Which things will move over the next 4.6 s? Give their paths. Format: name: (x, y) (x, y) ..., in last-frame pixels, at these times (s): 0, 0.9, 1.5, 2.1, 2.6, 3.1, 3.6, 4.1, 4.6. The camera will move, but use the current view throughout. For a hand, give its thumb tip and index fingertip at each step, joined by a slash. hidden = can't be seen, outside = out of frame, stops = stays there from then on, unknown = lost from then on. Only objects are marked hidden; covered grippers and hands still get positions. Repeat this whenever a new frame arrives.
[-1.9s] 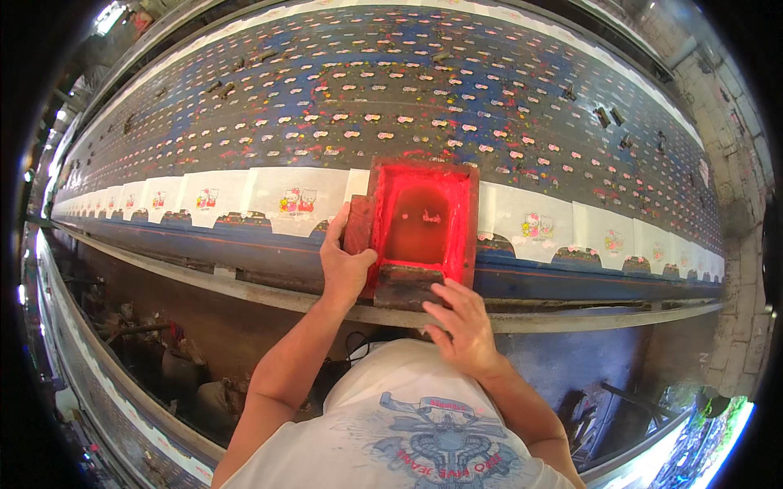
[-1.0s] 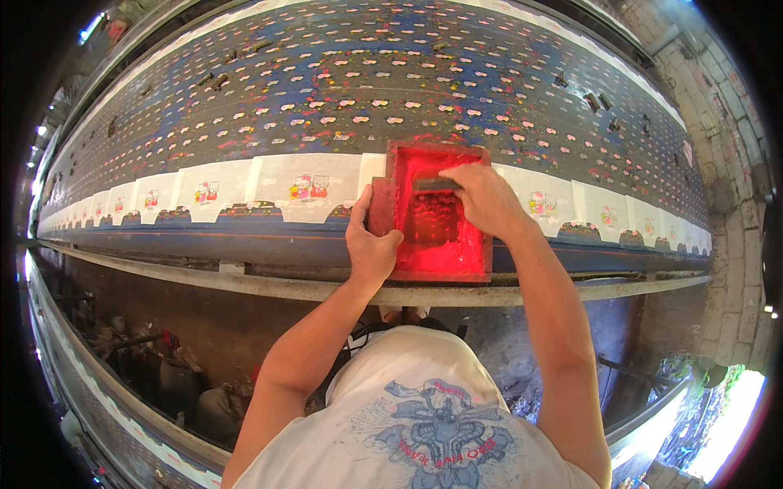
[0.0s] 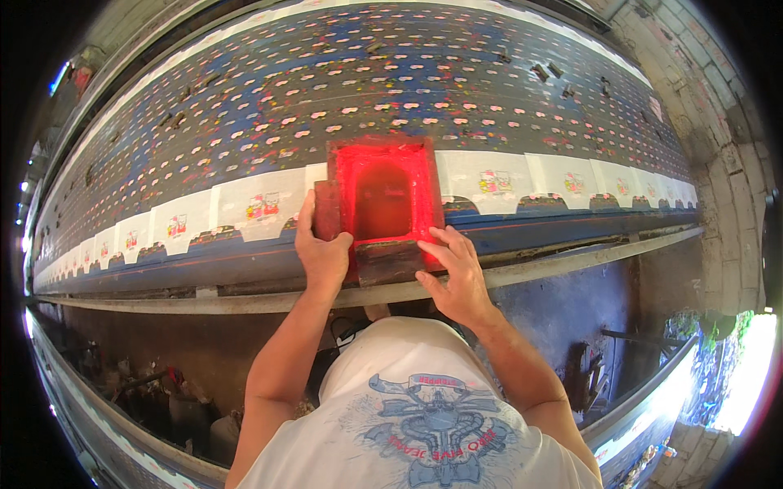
red-inked wooden printing screen: (384, 205) (498, 198) (491, 200) (497, 197) (493, 201) (493, 197) (547, 188) (578, 195) (577, 197)
dark wooden squeegee: (390, 263) (502, 247) (500, 248) (501, 186) (498, 197) (503, 247) (555, 234) (583, 235) (584, 235)
left hand: (345, 235)/(313, 191) (455, 221)/(425, 178) (461, 221)/(429, 179) (466, 216)/(436, 178) (461, 214)/(432, 184) (460, 219)/(429, 182) (515, 211)/(485, 169) (548, 215)/(524, 175) (547, 215)/(523, 178)
right hand: (420, 275)/(421, 244) (536, 271)/(537, 246) (510, 264)/(499, 244) (520, 189)/(502, 178) (517, 204)/(496, 190) (512, 272)/(504, 247) (579, 249)/(580, 228) (606, 255)/(606, 236) (602, 257)/(605, 238)

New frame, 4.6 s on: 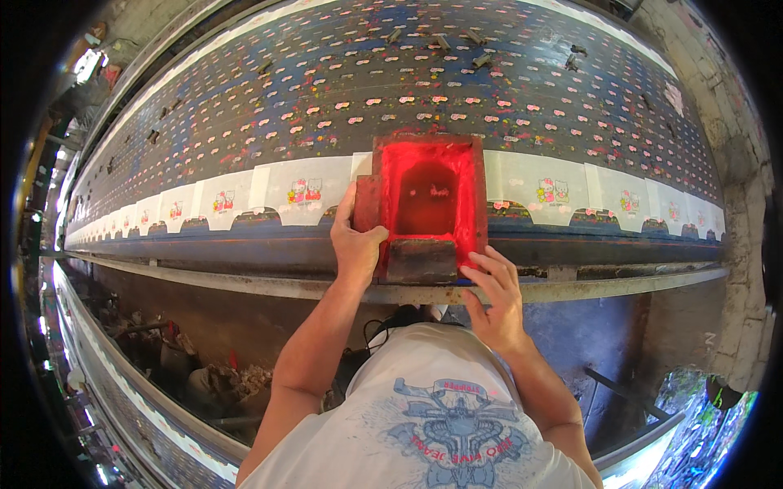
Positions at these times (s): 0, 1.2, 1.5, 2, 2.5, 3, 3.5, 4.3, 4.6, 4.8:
red-inked wooden printing screen: (428, 205) (431, 207) (433, 205) (483, 196) (552, 207) (554, 211) (546, 206) (552, 211) stops
dark wooden squeegee: (422, 260) (426, 230) (424, 262) (482, 258) (555, 260) (558, 261) (563, 242) (556, 239) (557, 261) (558, 258)
left hand: (384, 228)/(356, 184) (392, 220)/(366, 187) (394, 228)/(365, 185) (439, 221)/(407, 170) (506, 229)/(480, 179) (507, 231)/(478, 184) (511, 226)/(484, 183) (520, 220)/(492, 184) (515, 227)/(489, 182) (514, 226)/(487, 179)
right hand: (461, 296)/(463, 270) (458, 245)/(430, 223) (443, 286)/(425, 260) (523, 277)/(529, 249) (581, 289)/(584, 265) (578, 292)/(582, 274) (578, 245)/(562, 231) (572, 255)/(554, 236) (560, 288)/(554, 262) (578, 273)/(586, 245)

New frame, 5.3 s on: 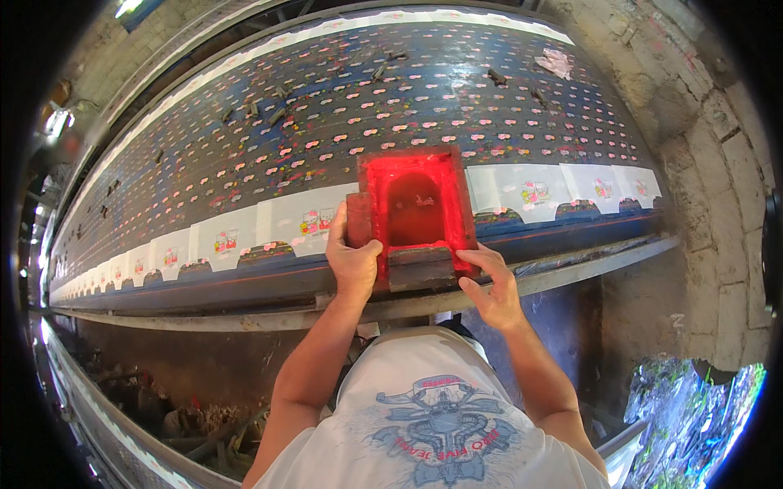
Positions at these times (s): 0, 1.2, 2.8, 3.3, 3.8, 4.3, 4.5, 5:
red-inked wooden printing screen: (415, 215) (435, 222) (438, 223) (455, 212) (536, 206) (538, 207) (538, 207) (526, 209)
dark wooden squeegee: (421, 268) (440, 270) (443, 268) (466, 264) (550, 251) (554, 250) (554, 250) (547, 253)
left hand: (378, 242)/(347, 201) (391, 250)/(358, 210) (408, 246)/(373, 213) (419, 238)/(383, 196) (504, 231)/(472, 192) stops
right hand: (459, 283)/(461, 254) (486, 282)/(484, 261) (463, 280)/(436, 262) (503, 268)/(503, 239) (575, 262)/(573, 237) (583, 266)/(577, 244) (587, 260)/(584, 240) (549, 270)/(544, 251)

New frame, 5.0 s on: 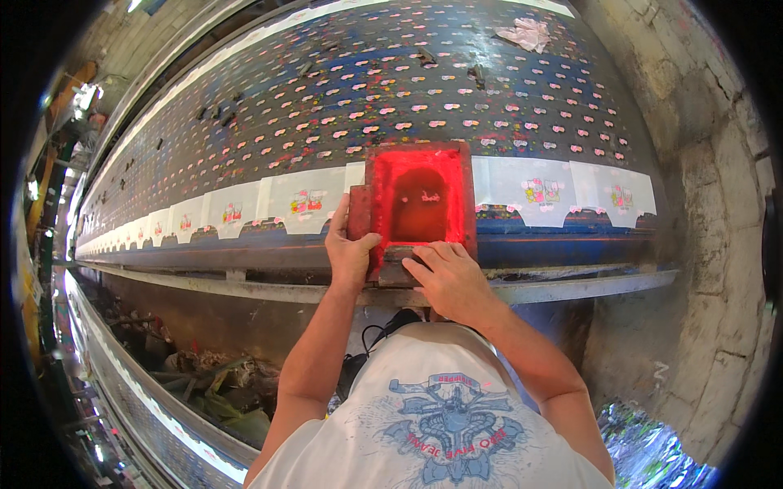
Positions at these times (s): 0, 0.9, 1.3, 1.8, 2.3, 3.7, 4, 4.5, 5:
red-inked wooden printing screen: (421, 210) (425, 210) (425, 212) (429, 206) (535, 205) (541, 209) stops
dark wooden squeegee: (410, 267) (416, 219) (416, 262) (428, 265) (535, 258) (554, 253) (545, 185) (545, 227) (544, 259)
left hand: (379, 235)/(350, 195) (383, 222)/(365, 191) (390, 226)/(365, 196) (394, 230)/(363, 187) (498, 228)/(467, 183) (511, 228)/(478, 188) (500, 213)/(475, 187) (503, 214)/(479, 189) (513, 217)/(483, 187)
right hand: (419, 286)/(409, 264) (443, 236)/(417, 214) (439, 283)/(416, 260) (470, 279)/(475, 250) (571, 276)/(576, 247) (569, 257)/(555, 241) (559, 189)/(544, 174) (562, 238)/(543, 221) (550, 285)/(540, 255)

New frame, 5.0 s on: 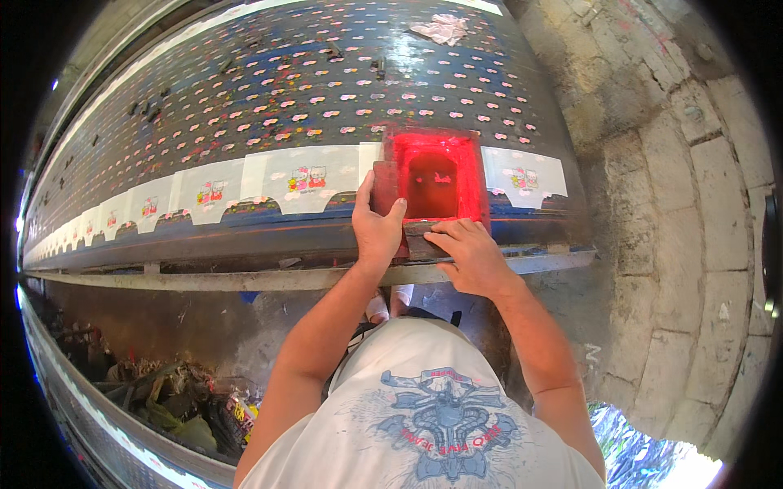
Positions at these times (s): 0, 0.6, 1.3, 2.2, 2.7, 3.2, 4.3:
red-inked wooden printing screen: (433, 193) (432, 190) (524, 191) (528, 194) (511, 196) (514, 196) (523, 196)
dark wooden squeegee: (431, 240) (436, 238) (536, 234) (536, 235) (532, 229) (524, 165) (534, 238)
left hand: (402, 200)/(372, 173) (399, 204)/(369, 168) (492, 209)/(461, 172) (491, 215)/(458, 174) (489, 216)/(456, 176) (484, 200)/(458, 175) (498, 202)/(468, 172)
right hand: (443, 267)/(429, 236) (477, 232)/(473, 219) (558, 246)/(555, 227) (558, 248)/(559, 230) (539, 241)/(530, 225) (533, 171)/(526, 157) (535, 266)/(533, 238)

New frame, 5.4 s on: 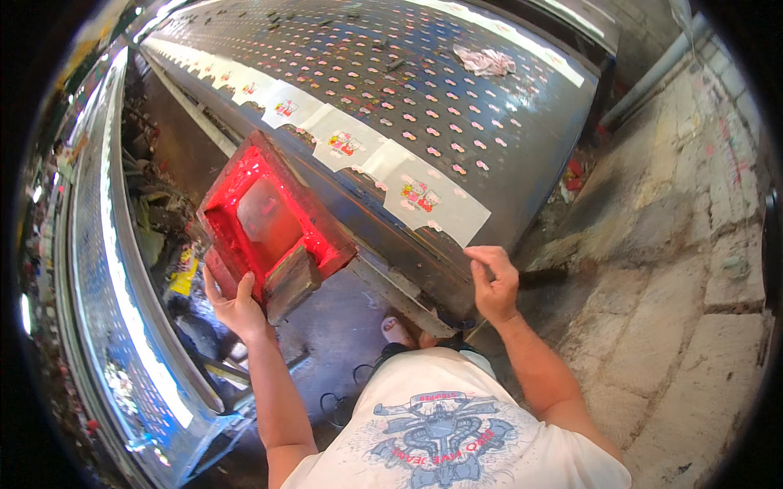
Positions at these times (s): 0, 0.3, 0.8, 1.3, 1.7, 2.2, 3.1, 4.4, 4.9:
red-inked wooden printing screen: (272, 220) (267, 248) (272, 279) (280, 271) (287, 272) (312, 237) (336, 219) (442, 137) (530, 121)
dark wooden squeegee: (291, 284) (296, 303) (319, 323) (337, 312) (346, 312) (367, 281) (397, 261) (502, 176) (544, 178)
left hand: (248, 274)/(207, 260) (253, 303)/(213, 296) (278, 338)/(231, 344) (290, 329)/(242, 340) (295, 331)/(244, 343) (316, 300)/(258, 312) (344, 282)/(287, 293) (459, 186)/(404, 184) (498, 162)/(456, 117)
right hand: (475, 260)/(470, 252) (455, 252)/(449, 241) (439, 281)/(425, 255) (443, 280)/(426, 257) (443, 285)/(425, 265) (480, 237)/(468, 223) (494, 171)/(483, 153) (499, 87)/(488, 81) (498, 96)/(482, 100)

